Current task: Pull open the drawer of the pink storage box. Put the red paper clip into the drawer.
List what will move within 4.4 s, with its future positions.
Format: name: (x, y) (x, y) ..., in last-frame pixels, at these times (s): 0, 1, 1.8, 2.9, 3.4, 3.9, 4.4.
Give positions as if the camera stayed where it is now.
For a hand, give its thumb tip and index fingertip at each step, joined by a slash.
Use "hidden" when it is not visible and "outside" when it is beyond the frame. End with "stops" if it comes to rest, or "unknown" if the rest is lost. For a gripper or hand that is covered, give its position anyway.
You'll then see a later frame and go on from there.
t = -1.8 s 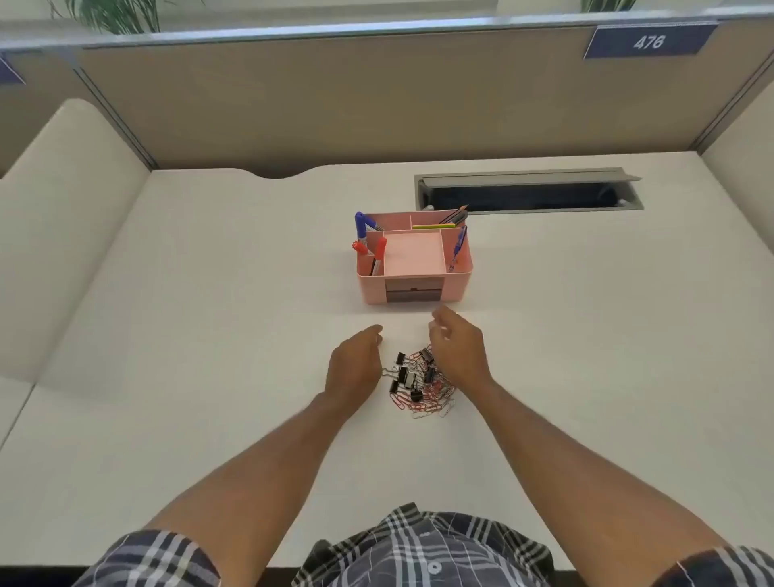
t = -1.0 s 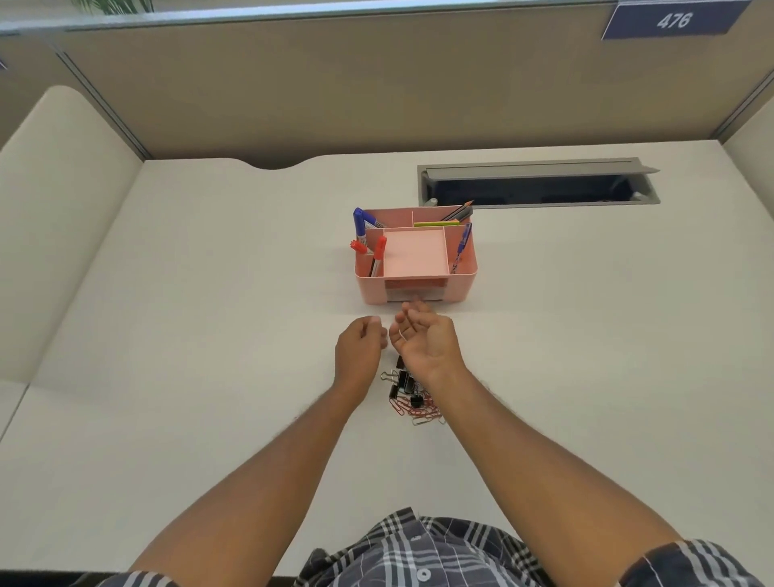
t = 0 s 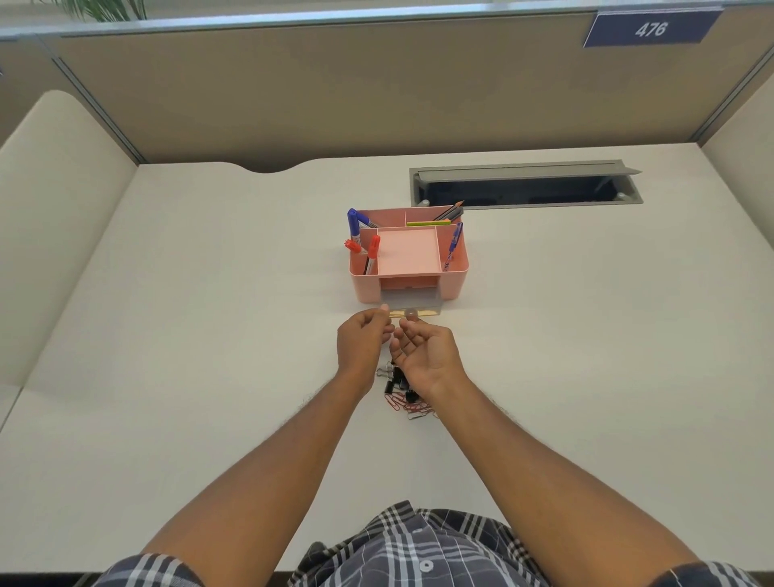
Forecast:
left hand: (384, 308)/(390, 316) (403, 356)/(403, 352) (396, 369)/(398, 348) (376, 369)/(383, 358) (386, 370)/(389, 369) (384, 318)/(390, 315) (384, 311)/(391, 308)
right hand: (402, 325)/(404, 315) (438, 364)/(432, 360) (441, 355)/(432, 355) (437, 356)/(434, 360) (438, 357)/(434, 361) (436, 319)/(431, 322) (439, 291)/(428, 290)

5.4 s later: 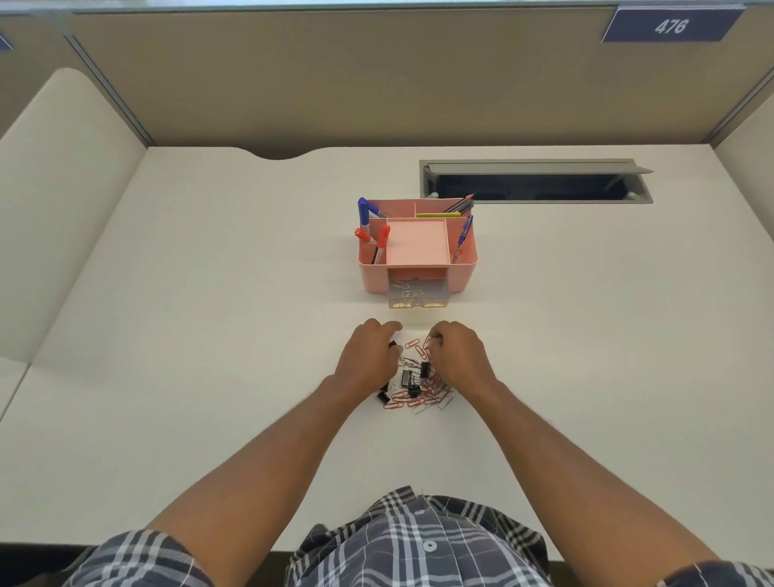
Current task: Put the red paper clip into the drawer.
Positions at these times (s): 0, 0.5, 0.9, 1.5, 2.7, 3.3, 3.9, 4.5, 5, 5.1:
black binder clip: (393, 345) hidden hidden hidden hidden hidden (378, 352) hidden hidden hidden
left hand: (394, 342)/(397, 324) (375, 348)/(386, 341) (402, 346)/(404, 339) (398, 342)/(402, 347) (407, 345)/(401, 340) (396, 345)/(396, 349) (402, 277)/(406, 275) (404, 354)/(417, 340) (390, 362)/(403, 356) (387, 365)/(402, 352)
right hand: (439, 339)/(432, 340) (422, 349)/(419, 351) (436, 339)/(432, 342) (427, 349)/(425, 359) (440, 349)/(444, 353) (437, 350)/(433, 354) (430, 270)/(425, 272) (451, 366)/(442, 352) (446, 359)/(439, 363) (448, 357)/(439, 359)

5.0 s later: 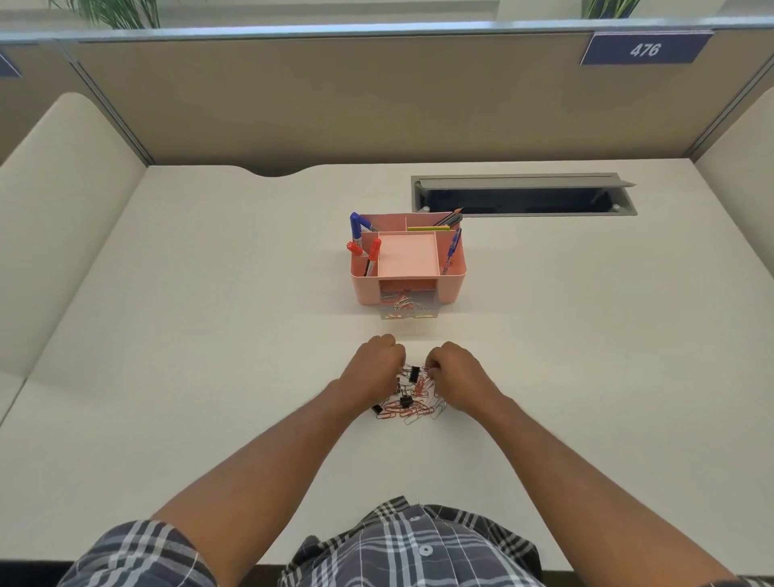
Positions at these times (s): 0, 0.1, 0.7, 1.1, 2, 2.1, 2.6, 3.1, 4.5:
red paper clip: hidden hidden (432, 354) (432, 360) (427, 338) (428, 310) hidden hidden hidden
left hand: (383, 372)/(395, 367) (379, 376)/(394, 363) (388, 363)/(393, 364) (402, 359)/(401, 358) (390, 333)/(392, 339) (390, 315)/(392, 321) (400, 321)/(403, 324) (387, 370)/(394, 366) (387, 309)/(394, 307)
right hand: (438, 368)/(431, 373) (439, 367)/(431, 369) (434, 360)/(433, 358) (431, 364)/(429, 362) (432, 335)/(430, 338) (435, 307)/(431, 311) (441, 307)/(431, 309) (430, 372)/(430, 374) (433, 300)/(422, 303)

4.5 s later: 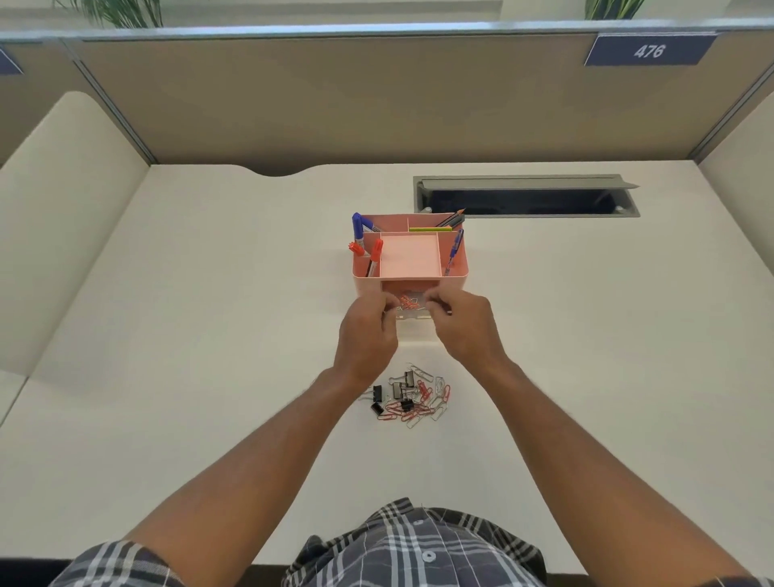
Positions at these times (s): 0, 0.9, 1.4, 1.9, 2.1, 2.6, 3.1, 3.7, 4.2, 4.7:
red paper clip: hidden hidden hidden hidden hidden (431, 358) (438, 356) (421, 302) hidden hidden
left hand: (389, 310)/(396, 308) (384, 373)/(397, 366) (391, 294)/(399, 297) (410, 385)/(417, 368) (401, 381)/(407, 373) (387, 367)/(393, 366) (423, 373)/(417, 365) (391, 300)/(398, 303) (409, 339)/(413, 338) (417, 356)/(415, 351)
right hand: (435, 302)/(424, 304) (445, 369)/(435, 371) (428, 289)/(416, 288) (433, 402)/(429, 373) (423, 388)/(420, 379) (438, 361)/(432, 362) (447, 359)/(438, 357) (431, 304)/(423, 299) (444, 339)/(441, 344) (440, 378)/(435, 379)

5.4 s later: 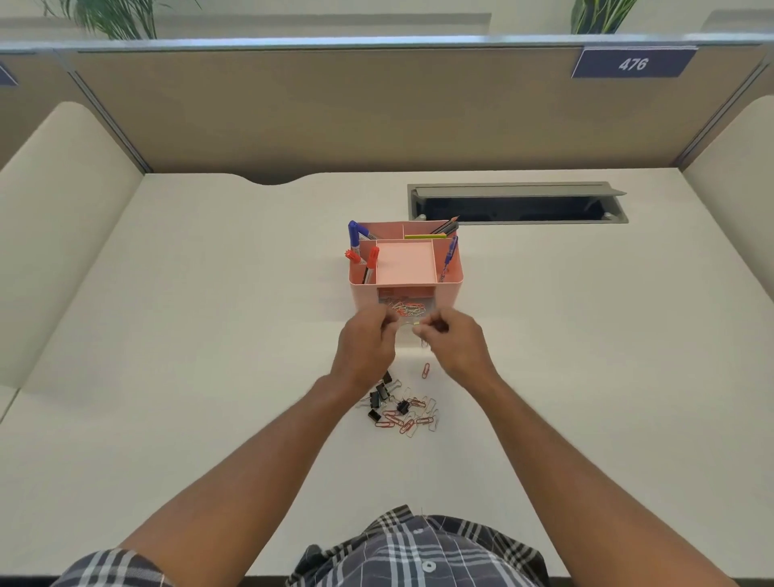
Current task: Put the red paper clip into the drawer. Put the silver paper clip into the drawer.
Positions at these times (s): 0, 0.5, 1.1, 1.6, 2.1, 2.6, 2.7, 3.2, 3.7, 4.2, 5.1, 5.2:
red paper clip: (426, 370) (426, 370) (426, 370) (426, 375) (421, 339) hidden hidden hidden hidden hidden hidden hidden
left hand: (391, 323)/(395, 324) (383, 302)/(393, 302) (396, 342)/(404, 341) (387, 377)/(394, 375) (392, 373)/(403, 368) (365, 377)/(383, 368) (353, 393)/(371, 371) (377, 401)/(386, 389) (375, 395)/(381, 386) (394, 403)/(393, 405) (386, 383)/(398, 382) (384, 382)/(395, 382)
right hand: (417, 326)/(422, 328) (412, 281)/(408, 280) (437, 337)/(428, 331) (435, 374)/(430, 374) (423, 340)/(424, 345) (427, 341)/(420, 336) (422, 391)/(419, 370) (424, 385)/(419, 387) (441, 379)/(436, 376) (441, 391)/(433, 396) (440, 379)/(433, 381) (440, 382)/(433, 383)

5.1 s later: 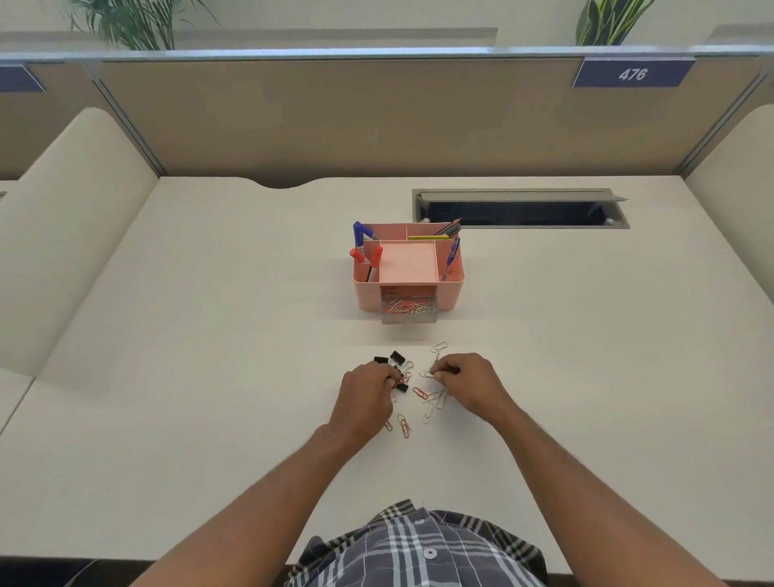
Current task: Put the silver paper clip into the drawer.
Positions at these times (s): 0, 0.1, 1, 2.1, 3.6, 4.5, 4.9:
silver paper clip: (426, 374) (425, 378) (421, 353) hidden hidden hidden hidden
left hand: (387, 378)/(398, 378) (385, 378)/(396, 378) (384, 357)/(394, 360) (426, 371)/(429, 358) (357, 369)/(364, 361) (364, 394)/(365, 398) (357, 393)/(365, 372)
right hand: (440, 376)/(433, 378) (440, 378)/(433, 380) (434, 353)/(427, 353) (446, 361)/(436, 343) (425, 319)/(413, 317) (396, 391)/(385, 378) (412, 403)/(391, 383)

